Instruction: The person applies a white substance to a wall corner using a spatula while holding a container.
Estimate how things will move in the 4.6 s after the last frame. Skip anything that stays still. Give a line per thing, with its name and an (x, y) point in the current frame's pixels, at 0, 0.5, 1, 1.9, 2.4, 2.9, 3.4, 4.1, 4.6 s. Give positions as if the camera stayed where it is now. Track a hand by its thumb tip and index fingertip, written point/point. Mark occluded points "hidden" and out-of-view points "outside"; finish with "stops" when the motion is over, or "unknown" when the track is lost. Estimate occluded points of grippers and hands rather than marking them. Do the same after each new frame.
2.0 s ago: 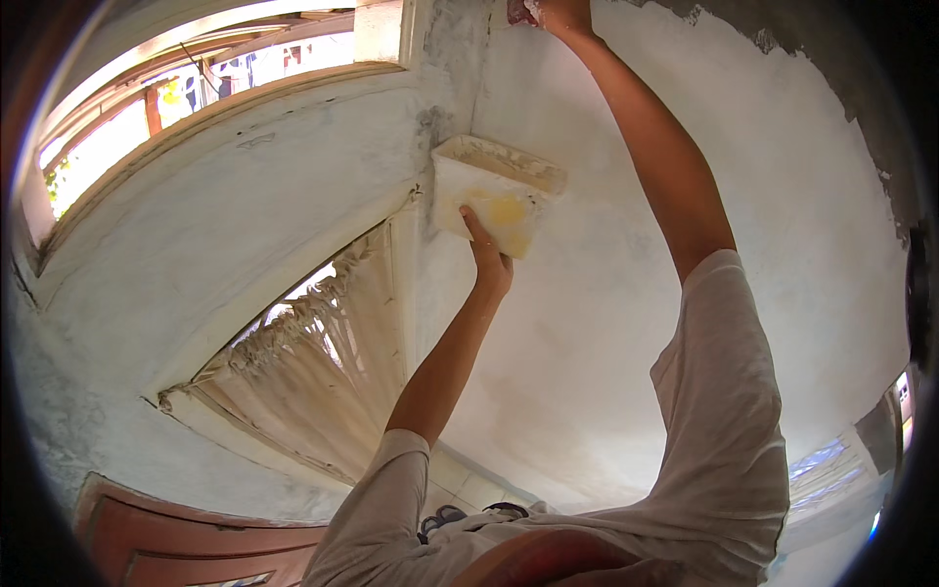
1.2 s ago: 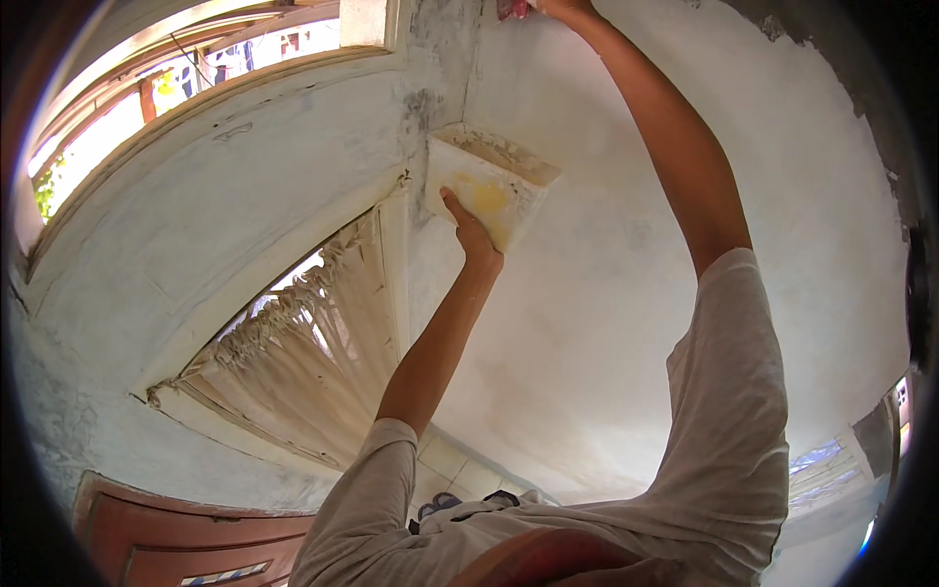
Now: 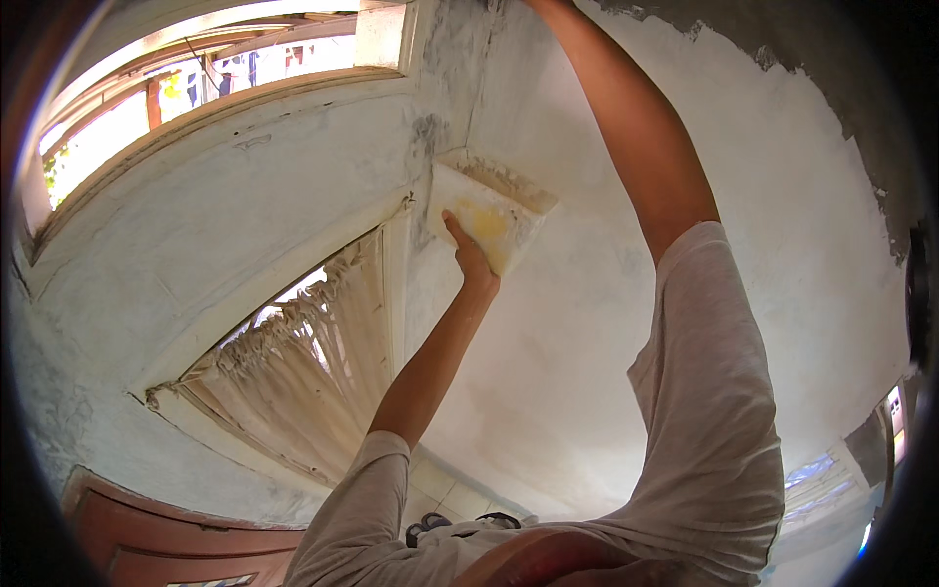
red plastic spatula: (539, 10) (544, 9) (544, 24) (515, 29) (518, 23) (494, 12) outside (510, 10) (508, 27)
right hand: outside outside (546, 13)/(559, 12) (513, 28)/(520, 26) (524, 16)/(528, 13) outside outside outside/(527, 2) (515, 16)/(522, 18)

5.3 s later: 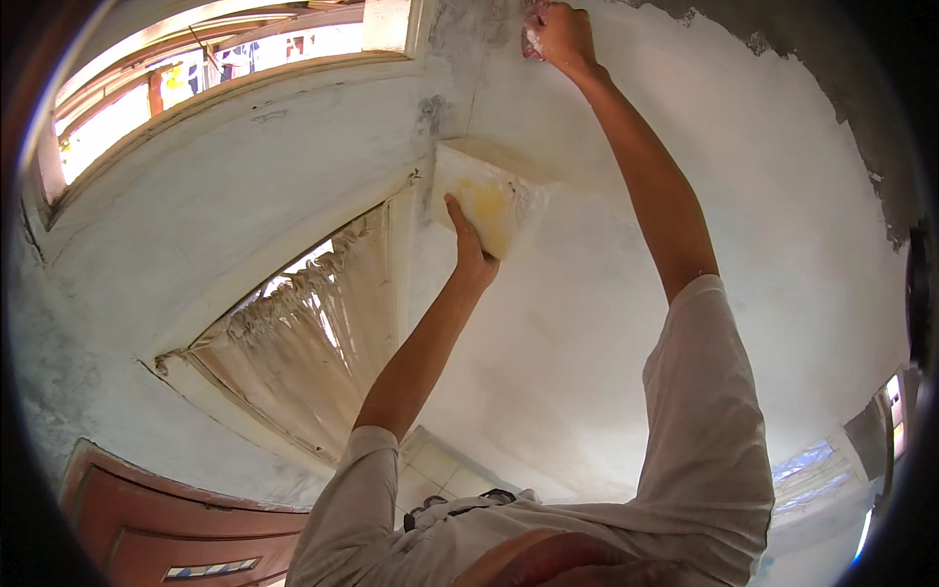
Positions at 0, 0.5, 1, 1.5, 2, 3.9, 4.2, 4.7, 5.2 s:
white plastic tub: (490, 195) (488, 206) (485, 218) (450, 394) (451, 433) (494, 212) stops
red plastic spatula: (531, 32) (508, 29) (507, 76) (487, 385) (493, 423) (533, 3) (510, 4) (514, 9) (523, 8)
right hand: (531, 16)/(537, 15) (502, 21)/(511, 19) (522, 81)/(530, 81) (494, 387)/(489, 381) (494, 421)/(497, 418) outside outside outside outside

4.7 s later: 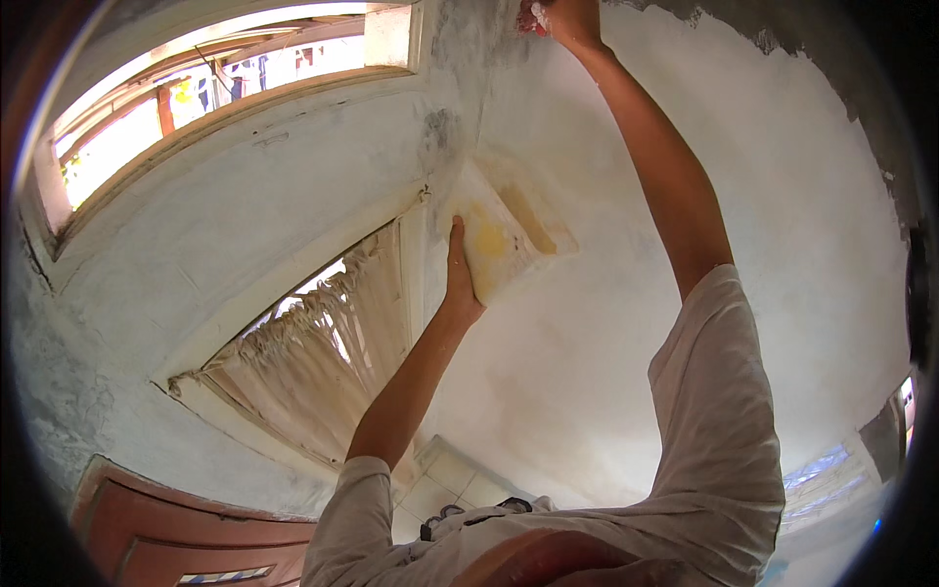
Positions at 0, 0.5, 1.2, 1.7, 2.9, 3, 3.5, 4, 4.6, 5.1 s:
white plastic tub: (508, 227) (515, 224) (505, 224) (499, 231) (507, 237) (502, 239) (509, 243) (502, 248) (501, 248) (479, 253)
red plastic spatula: (530, 16) (538, 15) outside outside outside outside outside outside outside outside
left hand: (459, 217)/(499, 209) (463, 216)/(500, 207) (453, 213)/(491, 207) (447, 220)/(485, 212) (455, 226)/(495, 220) (450, 227)/(489, 220) (453, 231)/(492, 224) (447, 239)/(483, 230) (449, 237)/(488, 230) (431, 242)/(465, 236)
right hand: outside/(528, 1) outside outside outside outside outside outside outside outside outside

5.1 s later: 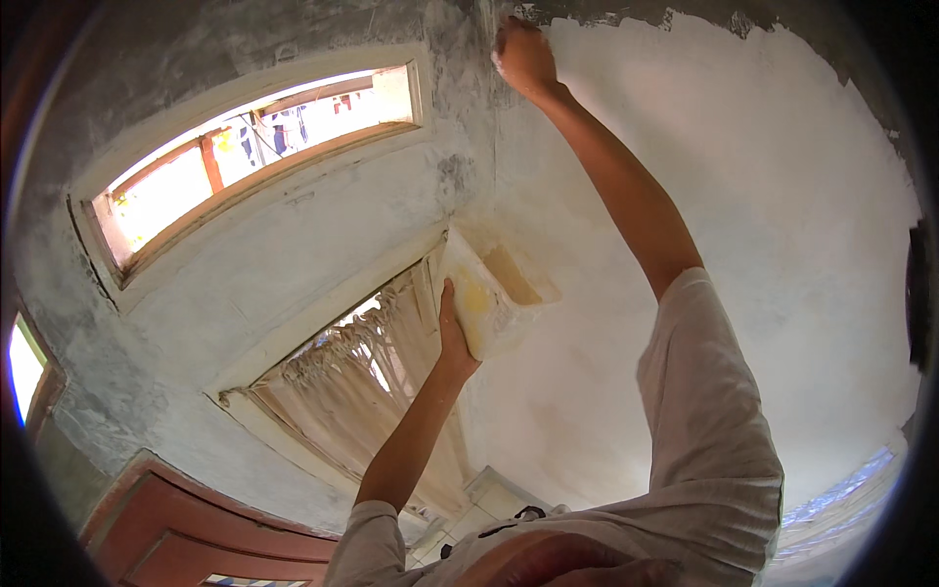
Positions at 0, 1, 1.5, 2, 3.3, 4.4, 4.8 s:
white plastic tub: (493, 288) (481, 299) (481, 304) (478, 316) (485, 304) (477, 334) (499, 338)
red plastic spatula: (502, 41) (449, 30) (444, 32) (502, 30) (512, 30) (500, 57) (502, 77)
left hand: (448, 281)/(480, 273) (441, 296)/(473, 287) (440, 301)/(470, 292) (445, 310)/(475, 297) (439, 304)/(471, 295) (429, 335)/(462, 324) (448, 338)/(481, 327)
right hand: (493, 33)/(502, 31) (457, 25)/(464, 12) (452, 16)/(453, 13) outside (509, 2)/outside (499, 37)/(498, 38) (499, 74)/(503, 62)

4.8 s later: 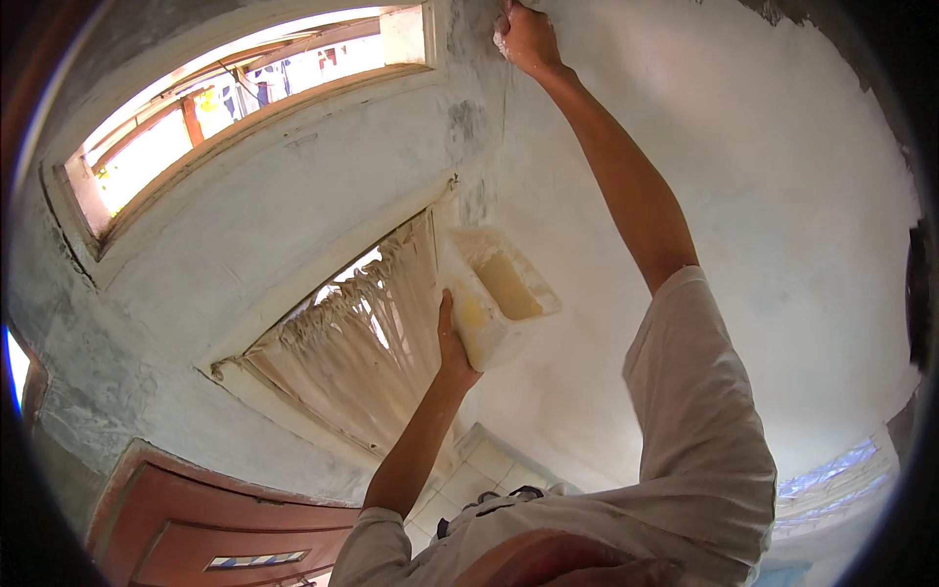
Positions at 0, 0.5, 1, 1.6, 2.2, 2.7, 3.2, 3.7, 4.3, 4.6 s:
white plastic tub: (496, 293) (488, 306) (475, 318) (472, 345) (442, 367) (437, 364) (432, 365) (447, 364) (460, 433) (493, 450)
red plastic spatula: (503, 26) (518, 67) (521, 68) (505, 78) (419, 70) outside outside outside (543, 394) (529, 440)
left hand: (443, 294)/(476, 282) (438, 311)/(470, 298) (425, 326)/(458, 311) (424, 354)/(450, 336) (400, 381)/(429, 361) (399, 376)/(428, 354) (391, 380)/(419, 356) (396, 386)/(422, 362) (412, 439)/(439, 421) (443, 446)/(470, 424)
right hand: (501, 24)/(506, 12) (514, 49)/(519, 66) (517, 59)/(521, 66) (488, 76)/(494, 70) (424, 91)/(430, 79) outside outside outside (556, 394)/(554, 391) (535, 437)/(536, 433)

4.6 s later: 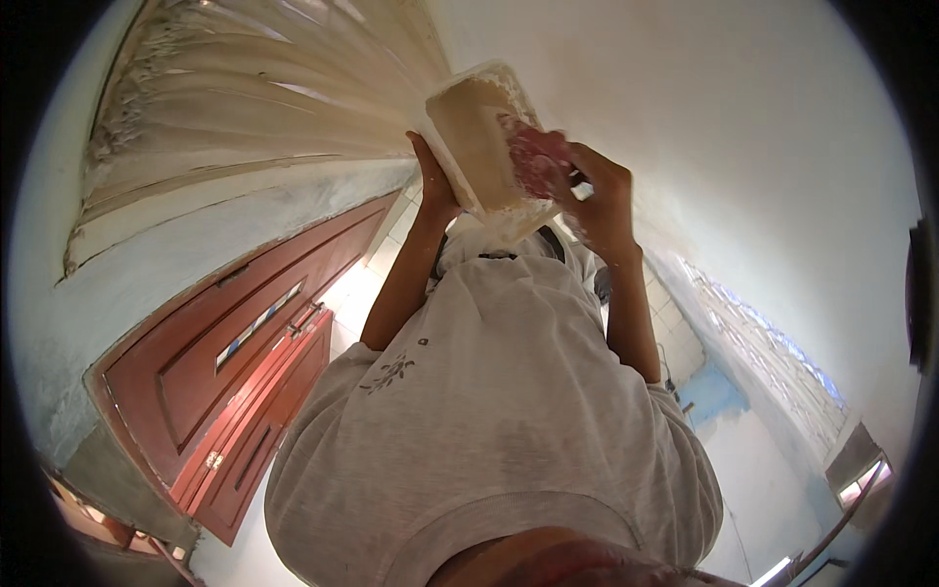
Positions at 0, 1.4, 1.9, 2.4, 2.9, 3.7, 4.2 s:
white plastic tub: (484, 151) (467, 123) (427, 146) (408, 154) (414, 145) (418, 131) (421, 105)
red plastic spatula: (534, 158) (564, 129) outside outside outside outside (470, 109)
left hand: (409, 148)/(455, 110) (433, 129)/(451, 108) (403, 155)/(383, 125) (355, 161)/(391, 122) (359, 161)/(381, 127) (357, 142)/(389, 106) (353, 128)/(392, 91)
right hand: (545, 157)/(547, 150) (591, 131)/(576, 108) outside unknown

